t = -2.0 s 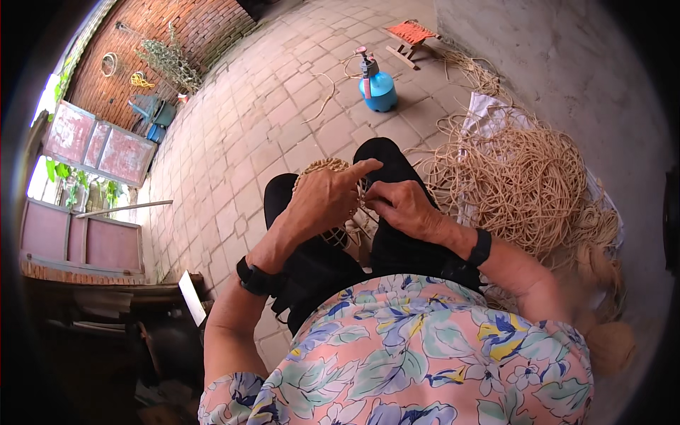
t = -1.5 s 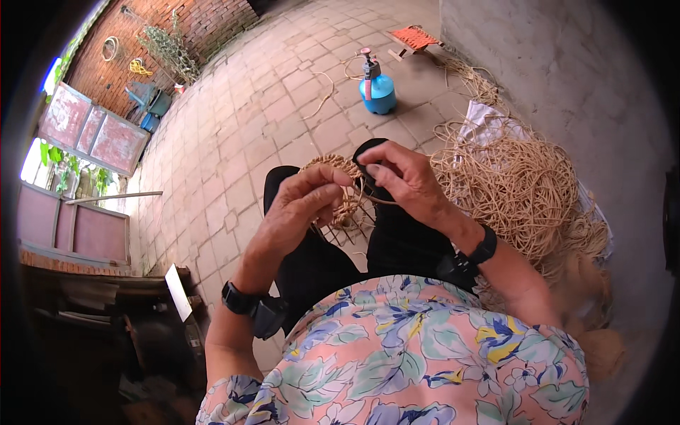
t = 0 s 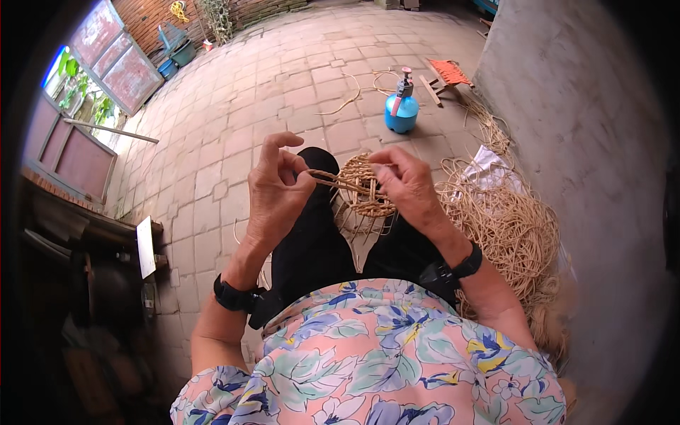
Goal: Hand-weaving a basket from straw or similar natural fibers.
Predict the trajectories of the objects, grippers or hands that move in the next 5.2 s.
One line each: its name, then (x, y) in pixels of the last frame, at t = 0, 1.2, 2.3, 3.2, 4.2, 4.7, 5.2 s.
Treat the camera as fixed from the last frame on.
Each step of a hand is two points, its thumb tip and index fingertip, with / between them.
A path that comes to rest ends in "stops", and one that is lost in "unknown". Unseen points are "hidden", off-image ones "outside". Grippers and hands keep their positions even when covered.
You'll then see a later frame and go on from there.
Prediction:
long twisted straw weaving cord: (331, 180) (342, 203) (341, 206) (309, 211) (299, 206) (337, 206) (289, 219)
left hand: (298, 172)/(297, 142) (341, 212)/(338, 208) (328, 207)/(325, 207) (292, 211)/(288, 200) (244, 215)/(239, 219) (329, 211)/(330, 207) (204, 223)/(202, 219)
right hand: (375, 169)/(372, 166) (362, 196)/(358, 194) (380, 183)/(378, 173) (410, 220)/(412, 212) stops

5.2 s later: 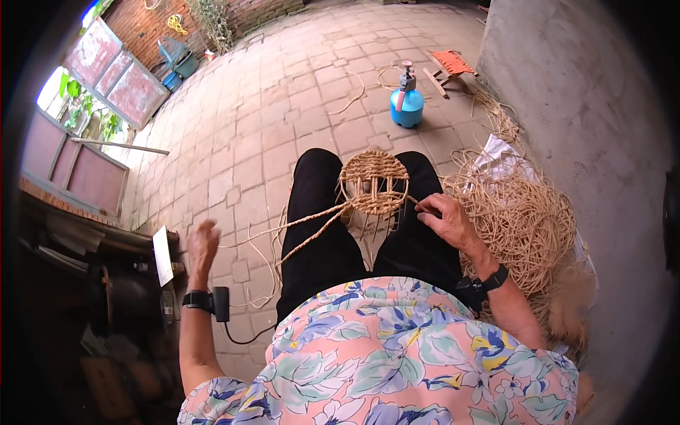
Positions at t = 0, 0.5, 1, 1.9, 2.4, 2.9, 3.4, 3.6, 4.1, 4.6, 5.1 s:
partly woven straw basket on wire frame: (374, 185) (374, 185) (374, 185) (376, 186) (377, 183) (379, 186) (387, 187) (387, 187) (386, 188) (380, 186) (376, 187)
long twisted straw weaving cord: (297, 221) (306, 207) (320, 224) (333, 213) (357, 188) (341, 178) (316, 185) (317, 187) (320, 198) stops
left hand: (216, 230)/(214, 226) (239, 218)/(235, 221) (300, 222)/(305, 206) (322, 218)/(319, 215) (358, 172)/(354, 166) (331, 176)/(331, 171) (359, 220)/(363, 213) (355, 217)/(351, 210) (355, 215)/(351, 209) (349, 216)/(346, 211) (346, 215)/(342, 213)
right hand: (421, 218)/(421, 210) (425, 218)/(424, 209) (387, 219)/(388, 195) (373, 222)/(372, 203) (372, 212)/(364, 191) (366, 209)/(363, 200) (369, 204)/(366, 207) (369, 205)/(365, 207) (366, 206)/(365, 207) (373, 203)/(365, 203) (373, 201)/(367, 199)

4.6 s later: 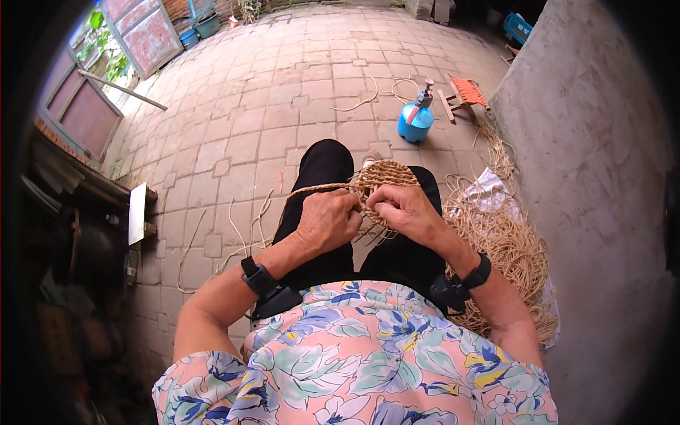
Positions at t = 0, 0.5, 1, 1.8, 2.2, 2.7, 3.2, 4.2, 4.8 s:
long twisted straw weaving cord: (327, 186) (326, 186) (324, 185) (330, 189) (263, 210) (344, 137) (317, 125) (365, 126) (335, 161)
left hand: (353, 214)/(350, 209) (351, 212)/(346, 209) (348, 216)/(346, 210) (321, 182)/(320, 177) (134, 208)/(128, 198) (336, 225)/(338, 207) (110, 242)/(110, 244) (367, 193)/(352, 188) (365, 195)/(359, 200)
right hand: (382, 207)/(374, 205) (383, 205)/(376, 202) (378, 205)/(372, 203) (363, 201)/(358, 196) (344, 205)/(348, 201) (367, 158)/(365, 171) (380, 142)/(370, 157) (391, 147)/(384, 157) (372, 187)/(367, 185)

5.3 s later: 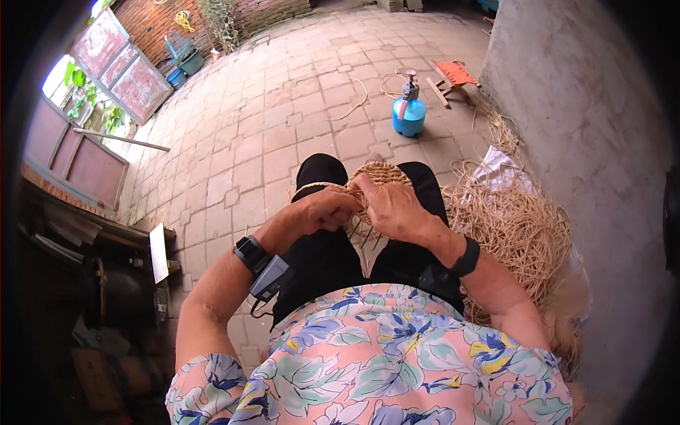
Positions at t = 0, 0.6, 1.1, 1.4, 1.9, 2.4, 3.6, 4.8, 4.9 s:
partly woven straw basket on wire frame: (379, 194) (374, 195) (369, 193) (366, 191) (366, 192) (365, 193) (382, 192) (371, 195) (370, 196)
long twisted straw weaving cord: (321, 184) (324, 192) (408, 195) (414, 179) (365, 200) (365, 192) (420, 200) (401, 204) (414, 204)
left hand: (358, 206)/(344, 208) (355, 208)/(347, 210) (331, 179)/(337, 178) (386, 189)/(391, 185) (349, 196)/(347, 193) (347, 195)/(346, 195) (384, 161)/(389, 151) (372, 229)/(377, 211) (348, 217)/(350, 202)
right hand: (366, 200)/(359, 185) (377, 197)/(376, 184) (425, 193)/(426, 188) (431, 170)/(433, 166) (385, 192)/(387, 187) (412, 193)/(402, 186) (446, 196)/(442, 211) (409, 209)/(415, 201) (437, 212)/(437, 214)

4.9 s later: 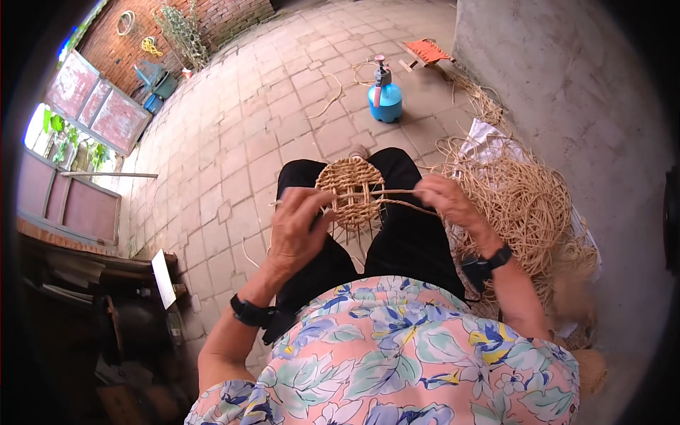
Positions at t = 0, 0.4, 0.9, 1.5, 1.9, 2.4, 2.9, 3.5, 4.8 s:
partly woven straw basket on wire frame: (350, 192) (350, 192) (349, 191) (345, 191) (340, 191) stops
long twisted straw weaving cord: (397, 192) (404, 188) (409, 200) (407, 191) (405, 223) (379, 209) (375, 212) (376, 196) (389, 211)
left hand: (331, 216)/(330, 201) (313, 213)/(313, 209) (362, 222)/(367, 201) (368, 216)/(370, 203) (375, 206)/(371, 201) (374, 197)/(381, 181) (366, 198)/(394, 173) (362, 193)/(377, 154) (367, 196)/(379, 178)
right hand: (425, 197)/(426, 198) (442, 181)/(448, 169) (507, 215)/(515, 223) (458, 190)/(463, 197) (458, 197)/(458, 199) (383, 215)/(387, 213) (379, 207)/(386, 204) (378, 205)/(385, 202) (392, 180)/(391, 184)

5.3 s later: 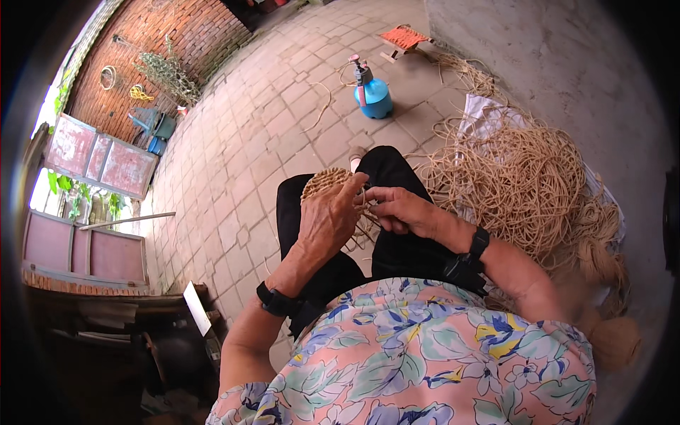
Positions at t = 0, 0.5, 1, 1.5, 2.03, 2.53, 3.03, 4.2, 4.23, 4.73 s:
long twisted straw weaving cord: (368, 207) (377, 221) (373, 199) (307, 145) (364, 208) (371, 199) (372, 206) (363, 211) (363, 211) (395, 207)
left hand: (351, 205)/(362, 180) (357, 204)/(381, 181) (355, 194)/(373, 174) (214, 170)/(204, 156) (170, 284)/(149, 266) (354, 202)/(358, 193) (366, 200)/(369, 194) (352, 202)/(374, 185) (353, 203)/(375, 185) (357, 199)/(367, 187)
right hand: (373, 211)/(358, 205) (387, 232)/(393, 228) (380, 203)/(385, 201) (463, 132)/(456, 124) (556, 196)/(568, 211) (383, 199)/(386, 199) (370, 210)/(378, 209) (380, 226)/(357, 212) (380, 226)/(356, 213) (417, 169)/(399, 177)

